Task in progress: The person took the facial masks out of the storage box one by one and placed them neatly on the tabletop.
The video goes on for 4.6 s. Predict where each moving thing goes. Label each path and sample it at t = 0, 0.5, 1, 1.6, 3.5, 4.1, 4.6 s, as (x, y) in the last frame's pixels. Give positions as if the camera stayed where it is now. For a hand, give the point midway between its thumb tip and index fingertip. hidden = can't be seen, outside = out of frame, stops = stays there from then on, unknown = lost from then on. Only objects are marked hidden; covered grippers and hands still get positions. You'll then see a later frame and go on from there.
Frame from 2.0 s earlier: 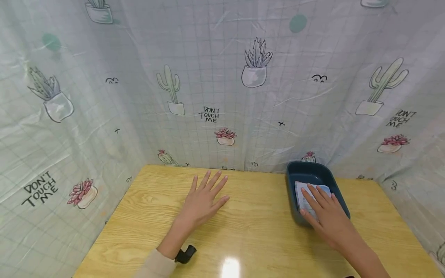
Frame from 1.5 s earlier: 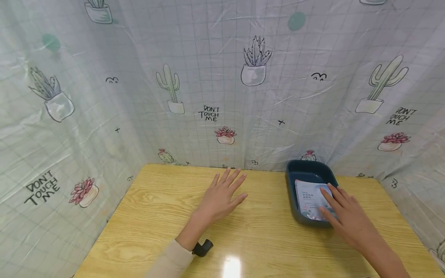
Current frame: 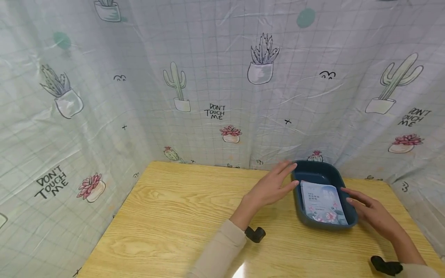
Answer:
blue floral facial mask packet: (323, 203) (323, 203) (323, 203) (323, 203) hidden (328, 190) (330, 188)
left hand: (296, 173) (311, 173) (320, 181) (325, 188) unknown

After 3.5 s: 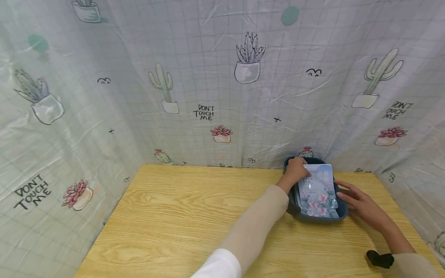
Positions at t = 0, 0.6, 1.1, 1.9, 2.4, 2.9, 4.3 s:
blue floral facial mask packet: hidden (318, 185) (319, 183) (299, 169) (281, 167) (254, 171) (204, 180)

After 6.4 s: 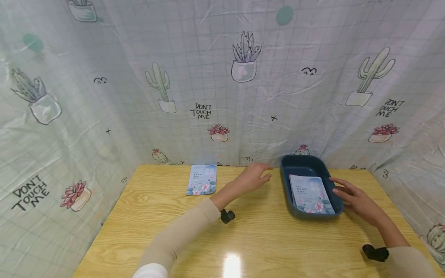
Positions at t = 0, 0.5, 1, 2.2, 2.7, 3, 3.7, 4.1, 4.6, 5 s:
blue floral facial mask packet: (311, 194) (311, 194) (311, 194) (314, 194) (314, 186) (314, 182) (318, 185) (317, 190) (312, 178) (289, 167)
left hand: (271, 172) (303, 172) (316, 177) (314, 181) unknown

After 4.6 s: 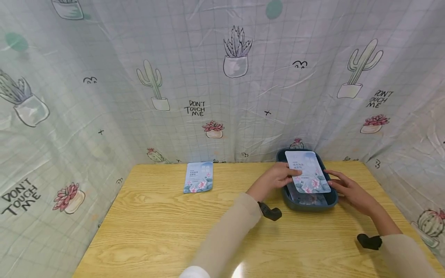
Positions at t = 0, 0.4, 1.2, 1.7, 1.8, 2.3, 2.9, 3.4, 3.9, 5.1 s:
blue floral facial mask packet: (307, 171) (283, 161) (248, 161) (236, 169) (234, 172) (232, 175) (229, 176) stops
left hand: (302, 170) (278, 161) (243, 160) (227, 169) (224, 171) (221, 170) (214, 170) (216, 170) (214, 164) (288, 160)

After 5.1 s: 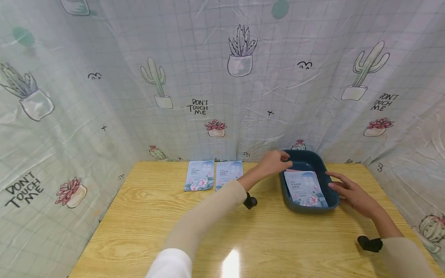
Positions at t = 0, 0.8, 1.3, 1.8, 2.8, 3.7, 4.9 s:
blue floral facial mask packet: (305, 189) (305, 189) (305, 189) (308, 189) (307, 187) (311, 176) (293, 162)
left hand: (290, 161) (304, 166) (308, 175) (305, 178) (302, 174) (307, 169) (289, 157)

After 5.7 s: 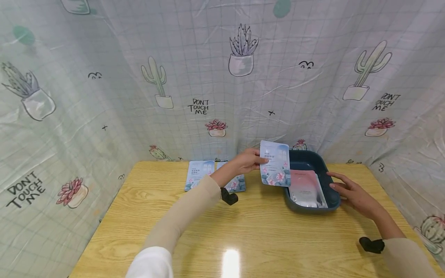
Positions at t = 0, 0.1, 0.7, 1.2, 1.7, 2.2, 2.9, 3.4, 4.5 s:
blue floral facial mask packet: (275, 164) (273, 164) (263, 166) (262, 175) (262, 177) (260, 176) (260, 176) (257, 173) (257, 173)
left hand: (263, 159) (260, 160) (249, 162) (249, 170) (250, 169) (245, 168) (248, 169) (246, 165) (303, 160)

